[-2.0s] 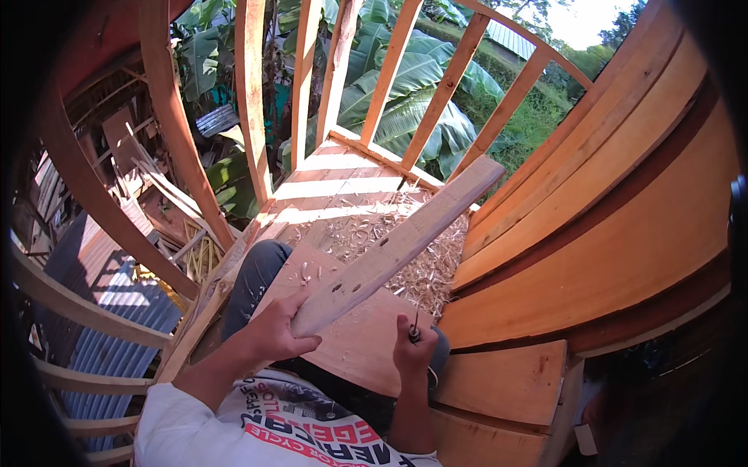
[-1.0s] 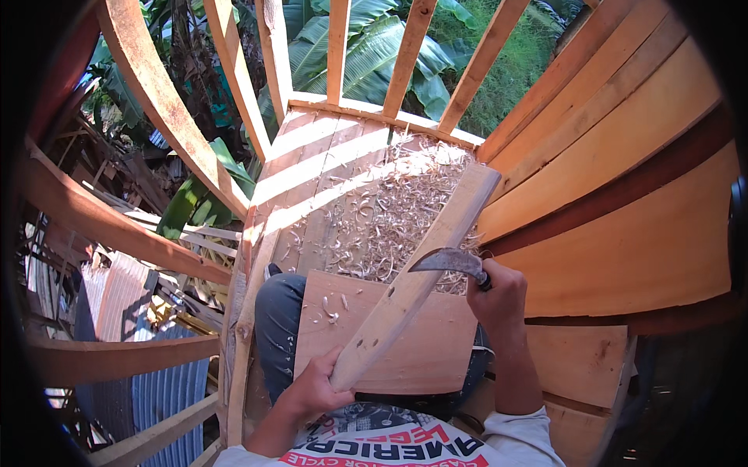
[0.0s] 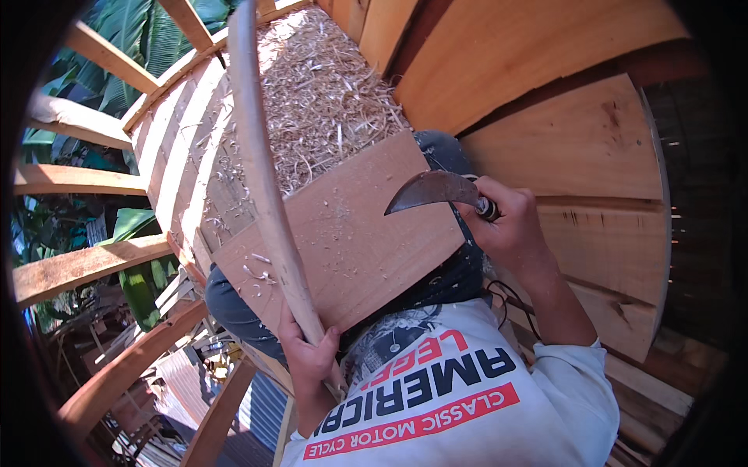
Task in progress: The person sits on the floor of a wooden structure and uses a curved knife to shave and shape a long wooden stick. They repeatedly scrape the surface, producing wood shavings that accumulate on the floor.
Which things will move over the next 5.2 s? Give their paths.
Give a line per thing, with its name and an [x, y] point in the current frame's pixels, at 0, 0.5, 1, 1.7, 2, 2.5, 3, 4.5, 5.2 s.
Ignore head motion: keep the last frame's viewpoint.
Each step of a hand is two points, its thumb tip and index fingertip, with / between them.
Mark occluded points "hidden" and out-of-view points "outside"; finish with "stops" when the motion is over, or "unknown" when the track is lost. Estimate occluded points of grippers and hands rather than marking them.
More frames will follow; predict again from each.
long wooden stick: [267, 204] [265, 210] [262, 204] [288, 210] [296, 210] [296, 211] [297, 213] [288, 228] [270, 224]
curved knife: [446, 189] [488, 291] [494, 311] hidden hidden hidden hidden hidden hidden
left hand: [333, 327]/[306, 302] [328, 322]/[301, 296] [316, 321]/[291, 297] [331, 323]/[305, 290] [336, 323]/[311, 288] [336, 320]/[311, 286] [336, 321]/[309, 284] [324, 321]/[305, 290] [307, 320]/[292, 298]
right hand: [460, 203]/[469, 197] [489, 311]/[491, 306] [480, 333]/[480, 337] [476, 321]/[481, 320] [479, 318]/[483, 318] [480, 314]/[483, 314] [481, 315]/[483, 317] [484, 346]/[479, 347] [487, 340]/[476, 338]

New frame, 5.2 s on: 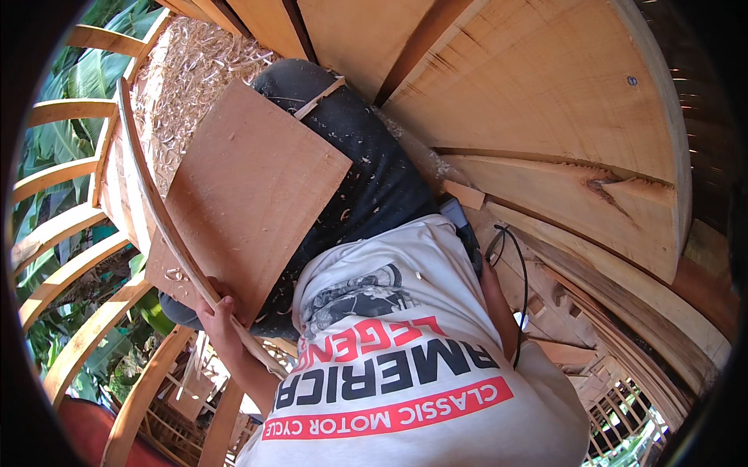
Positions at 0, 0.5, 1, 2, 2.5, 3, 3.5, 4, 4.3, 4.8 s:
long wooden stick: [169, 233] [168, 233] [166, 234] [174, 240] [191, 237] stops
left hand: [227, 297]/[218, 282] [226, 297]/[217, 283] [226, 296]/[215, 283] [232, 301]/[221, 286] [243, 298]/[226, 270] [244, 298]/[227, 271] [244, 297]/[232, 279] stops
right hand: [482, 250]/[472, 250] [476, 250]/[470, 246] [475, 248]/[472, 245] [478, 249]/[473, 248] [484, 254]/[483, 255] [487, 254]/[486, 256] [488, 249]/[488, 252] stops

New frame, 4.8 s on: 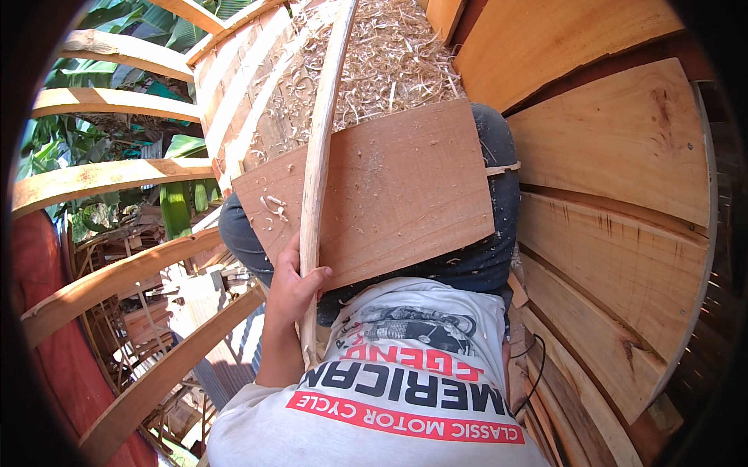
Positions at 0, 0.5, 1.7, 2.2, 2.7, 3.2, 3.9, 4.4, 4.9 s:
long wooden stick: [316, 181] [316, 179] [289, 168] [300, 173] [304, 175] [301, 173] [305, 173] [307, 174] [307, 181]
left hand: [328, 268]/[319, 249] [325, 267]/[316, 246] [308, 266]/[304, 243] [314, 264]/[309, 243] [315, 262]/[310, 248] [314, 263]/[308, 245] [314, 259]/[310, 244] [315, 262]/[312, 242] [318, 267]/[315, 234]
right hand: [498, 335]/[493, 337] [493, 340]/[487, 342] [485, 393]/[483, 394] [490, 333]/[499, 325] [489, 309]/[489, 288] [486, 323]/[507, 304] [481, 321]/[495, 309] [482, 322]/[498, 309] [485, 371]/[489, 363]

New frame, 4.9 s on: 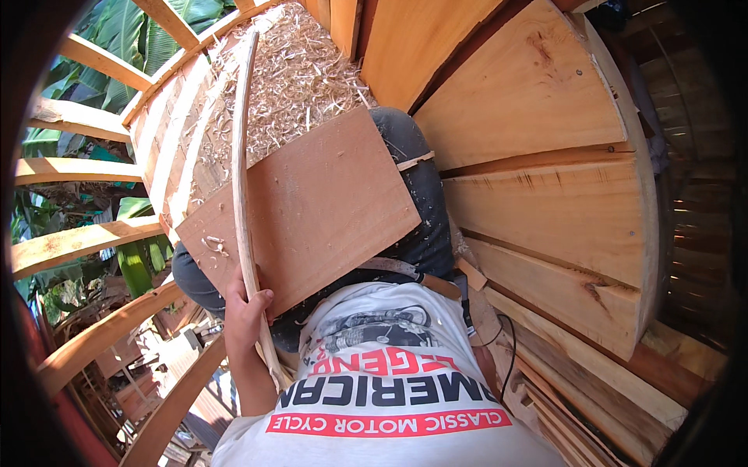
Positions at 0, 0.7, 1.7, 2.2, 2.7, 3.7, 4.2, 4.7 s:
long wooden stick: [242, 216] [250, 198] [250, 185] [266, 163] [298, 151] [264, 156] [245, 155] [218, 164]
curved knife: [409, 272] [414, 269] [266, 198] [282, 208] [343, 53] [292, 81] [286, 108] [249, 160]
left hand: [268, 293]/[260, 264] [279, 291]/[265, 255] [277, 298]/[265, 260] [286, 309]/[278, 282] [302, 320]/[288, 275] [291, 318]/[273, 294] [285, 314]/[277, 302] [272, 310]/[259, 279]
right hand: [468, 359]/[468, 350] [433, 289]/[433, 270] [281, 200]/[295, 189] [307, 200]/[335, 186] [316, 77]/[361, 84] [287, 102]/[340, 92] [299, 118]/[350, 109] [260, 156]/[300, 137]

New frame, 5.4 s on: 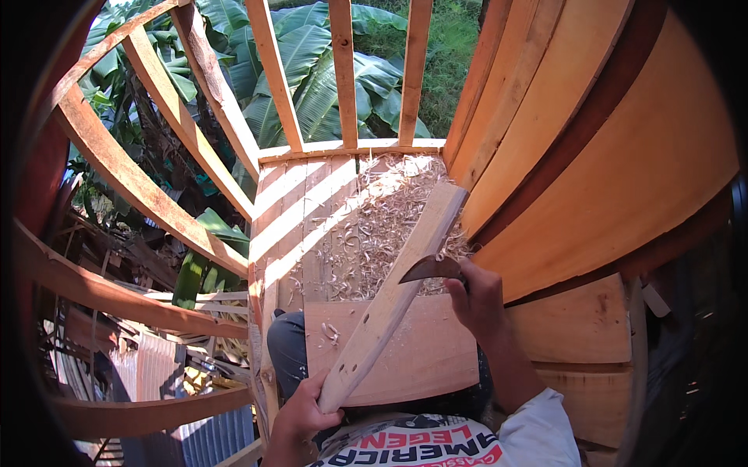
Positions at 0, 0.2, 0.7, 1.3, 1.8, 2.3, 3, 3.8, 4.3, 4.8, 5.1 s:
long wooden stick: [392, 300] [385, 299] [380, 303] [377, 305] [372, 303] [372, 303] [364, 298] [364, 301] [359, 304] [359, 304] [339, 295]
curved knife: [438, 269] [387, 342] [380, 340] [421, 252] [413, 246] [411, 239] [417, 235] [373, 311] [365, 328] [394, 258] [352, 325]
left hand: [341, 415]/[343, 375] [339, 415]/[341, 375] [332, 415]/[332, 379] [332, 415]/[329, 384] [328, 417]/[327, 383] [329, 417]/[329, 383] [321, 419]/[321, 378] [323, 418]/[320, 381] [322, 418]/[320, 384] [321, 417]/[321, 381] [314, 423]/[319, 386]
right hand: [424, 297]/[449, 294] [411, 320]/[435, 311] [404, 316]/[430, 310] [411, 292]/[435, 290] [402, 288]/[424, 291] [410, 271]/[425, 278] [406, 279]/[428, 283] [393, 287]/[411, 288] [393, 291]/[412, 286] [406, 272]/[419, 278] [386, 357]/[374, 345]

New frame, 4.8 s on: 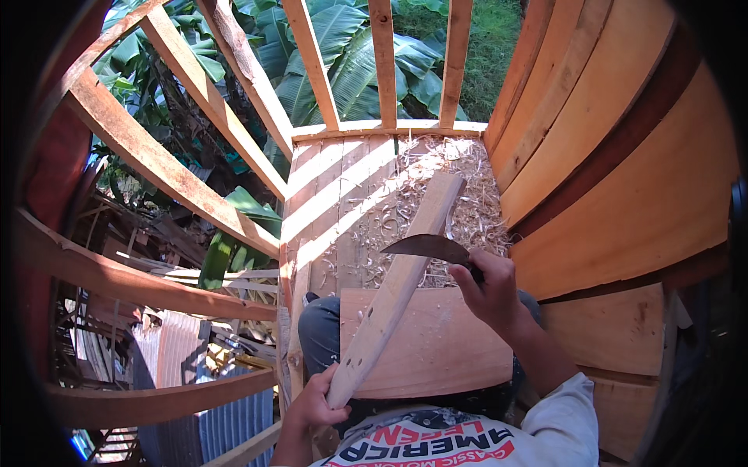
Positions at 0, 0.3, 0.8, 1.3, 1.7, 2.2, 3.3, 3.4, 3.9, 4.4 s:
long wooden stick: [395, 292] [375, 283] [400, 304] [403, 301] [385, 300] [388, 300] [384, 295] [378, 298] [386, 366] [392, 366]
curved knife: [438, 248] [392, 318] [465, 249] [469, 237] [485, 222] [431, 300] [439, 282] [440, 276] [421, 330] [431, 313]
left hand: [348, 409]/[351, 372] [341, 415]/[348, 377] [350, 424]/[355, 384] [345, 422]/[352, 379] [344, 422]/[344, 396] [345, 419]/[346, 386] [352, 411]/[348, 373] [347, 412]/[340, 378] [358, 457]/[353, 427] [363, 456]/[358, 427]
right hand: [452, 263]/[463, 270] [426, 354]/[414, 340] [473, 303]/[469, 305] [472, 276]/[475, 269] [478, 264]/[489, 255] [467, 339]/[458, 311] [462, 320]/[470, 308] [463, 305]/[469, 290] [439, 337]/[457, 332] [441, 322]/[467, 321]

